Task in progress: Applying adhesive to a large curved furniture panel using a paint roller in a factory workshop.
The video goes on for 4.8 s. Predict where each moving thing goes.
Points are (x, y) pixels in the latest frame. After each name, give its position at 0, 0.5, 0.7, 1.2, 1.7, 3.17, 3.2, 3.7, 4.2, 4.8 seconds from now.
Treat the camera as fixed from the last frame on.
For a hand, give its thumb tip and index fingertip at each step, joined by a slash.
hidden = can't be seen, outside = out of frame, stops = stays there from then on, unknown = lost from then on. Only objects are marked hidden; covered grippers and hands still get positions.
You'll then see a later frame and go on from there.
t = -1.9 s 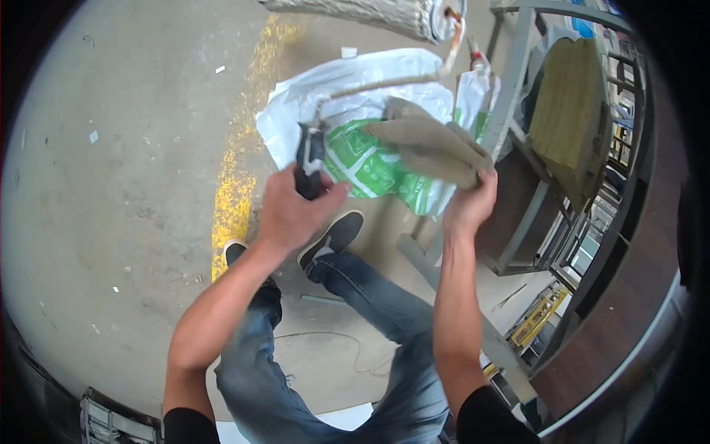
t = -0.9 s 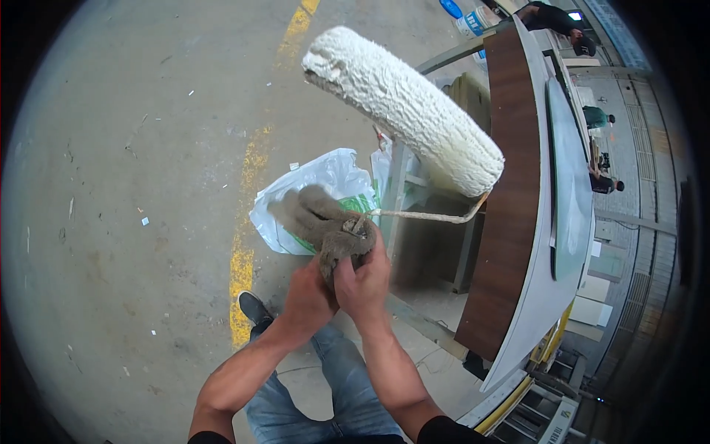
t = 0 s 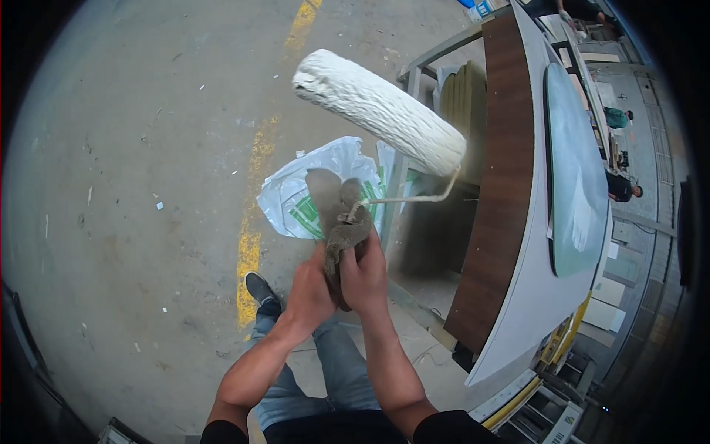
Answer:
paint roller with black handle: (383, 111) (416, 114) (403, 120) (407, 117) (545, 228) (586, 211) (587, 213) (603, 228) (596, 218) (578, 218)
grey-brown rag: (342, 220) (395, 215) (408, 217) (389, 190) (474, 244) hidden hidden hidden hidden hidden
left hand: (349, 276)/(338, 253) (375, 279)/(361, 255) (373, 275)/(364, 250) (350, 278)/(336, 275) (449, 312)/(430, 297) (585, 216)/(583, 209) (587, 217)/(585, 211) (597, 222)/(595, 218) (585, 218)/(584, 213) (583, 240)/(585, 240)
right hand: (348, 241)/(359, 213) (382, 236)/(389, 207) (381, 235)/(382, 210) (377, 203)/(375, 189) (370, 365)/(367, 355) (563, 323)/(569, 318) (565, 320)/(571, 316) (578, 309)/(581, 304) (577, 305)/(581, 298) (570, 311)/(577, 301)

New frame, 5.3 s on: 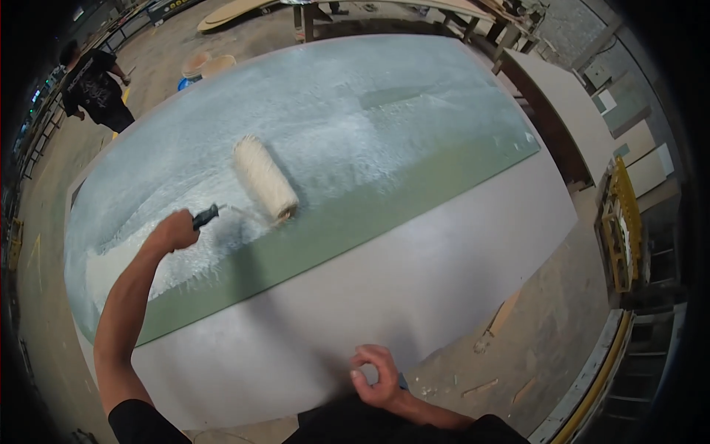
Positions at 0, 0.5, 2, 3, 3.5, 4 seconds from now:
paint roller with black handle: (266, 178) (390, 117) (356, 167) (382, 180) (244, 240) (89, 300)
left hand: (195, 232)/(187, 230) (312, 133)/(308, 133) (296, 241)/(285, 244) (350, 335)/(315, 328) (229, 430)/(231, 436) (165, 417)/(174, 425)
right hand: (354, 369)/(358, 349) (444, 314)/(452, 293) (430, 333)/(421, 320) (474, 195)/(465, 179) (319, 212)/(331, 193) (110, 288)/(126, 272)

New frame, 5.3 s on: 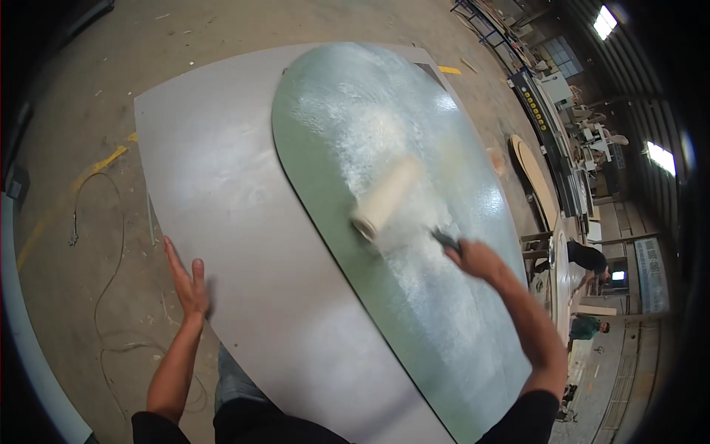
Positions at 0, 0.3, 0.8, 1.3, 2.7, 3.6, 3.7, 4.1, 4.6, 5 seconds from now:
paint roller with black handle: (387, 196) (304, 130) (312, 79) (304, 60) (337, 50) (356, 229) (363, 225) (346, 192) (329, 175) (383, 233)
right hand: (441, 252)/(456, 253) (358, 204)/(378, 213) (341, 150)/(361, 169) (328, 123)/(349, 147) (340, 94)/(354, 124) (363, 312)/(383, 320) (375, 308)/(396, 316) (375, 281)/(396, 289) (367, 268)/(390, 280) (383, 375)/(347, 386)

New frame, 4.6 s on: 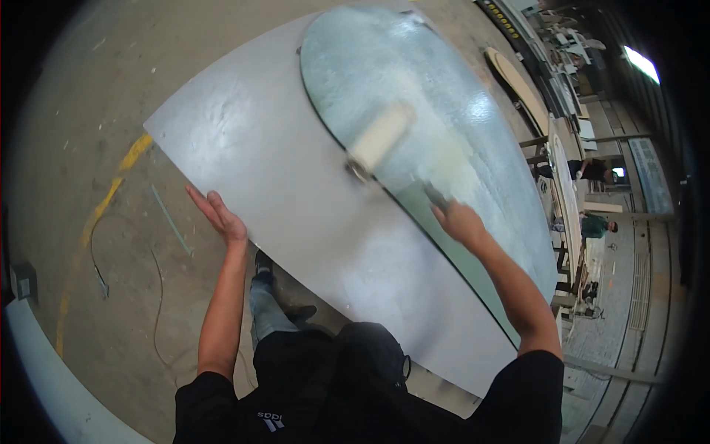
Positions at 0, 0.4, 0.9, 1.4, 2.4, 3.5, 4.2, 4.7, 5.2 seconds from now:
paint roller with black handle: (380, 139) (462, 186) (515, 65) (375, 72) (460, 185) (402, 156) (469, 260) (353, 103) (440, 125)
left hand: (210, 197)/(190, 189) (424, 306)/(428, 284) (397, 167)/(370, 173) (312, 34)/(302, 22) (435, 133)/(432, 121) (372, 89)/(365, 81) (430, 206)/(427, 200) (281, 66)/(270, 56) (400, 81)/(396, 70)
right hand: (435, 210)/(452, 214) (477, 285)/(450, 303) (421, 324)/(402, 315) (315, 413)/(286, 425) (310, 385)/(296, 383) (293, 381)/(278, 384) (312, 389)/(296, 390) (307, 374)/(290, 374) (308, 394)/(292, 394)

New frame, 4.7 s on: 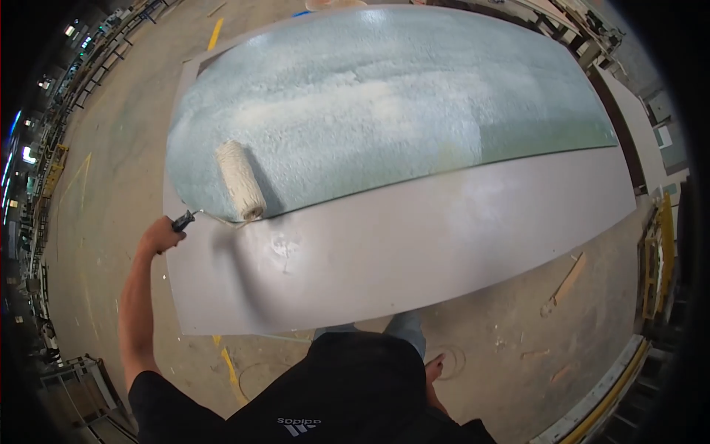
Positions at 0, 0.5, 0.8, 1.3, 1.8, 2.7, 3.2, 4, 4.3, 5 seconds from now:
paint roller with black handle: (240, 181) (300, 99) (431, 57) (328, 99) (242, 150) (526, 122) (437, 129) (562, 132) (576, 137) (323, 146)
left hand: (182, 235)/(172, 239) (234, 132)/(224, 131) (366, 77)/(358, 80) (251, 142)/(242, 147) (172, 165)/(162, 165) (470, 113)/(463, 110) (363, 143)/(353, 142) (527, 121)/(522, 121) (538, 131)/(533, 131) (266, 208)/(249, 214)
right hand: (445, 352)/(436, 361) (459, 366)/(451, 374) (455, 382)/(448, 390) (457, 354)/(449, 364) (445, 381)/(436, 388) (507, 362)/(492, 371) (507, 347)/(492, 355) (537, 336)/(522, 348) (541, 331)/(526, 340) (523, 317)/(513, 330)

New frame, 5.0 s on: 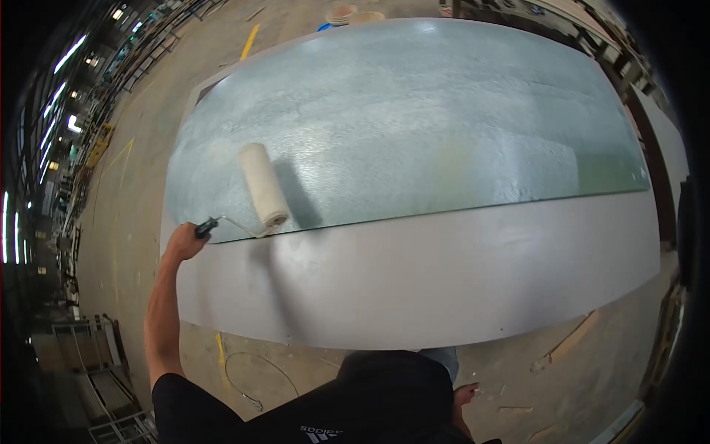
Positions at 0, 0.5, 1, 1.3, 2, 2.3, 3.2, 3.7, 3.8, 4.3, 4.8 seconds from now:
paint roller with black handle: (264, 185) (219, 179) (322, 129) (468, 114) (580, 146) (504, 144) (637, 169) (640, 170) (627, 165) (585, 166) (672, 171)
left hand: (207, 238)/(197, 240) (170, 209)/(161, 210) (251, 139)/(241, 137) (401, 105)/(390, 101) (528, 140)/(521, 138) (452, 140)/(441, 132) (617, 165)/(615, 166) (614, 167)/(610, 167) (601, 166)/(598, 167) (566, 220)/(557, 229) (670, 250)/(667, 244)
right hand: (481, 381)/(470, 390) (489, 395)/(488, 404) (500, 383)/(506, 389) (534, 374)/(536, 380) (545, 376)/(538, 382) (546, 371)/(539, 379) (588, 357)/(574, 367) (596, 353)/(584, 356) (600, 349)/(588, 351) (613, 323)/(612, 320) (660, 265)/(658, 251)

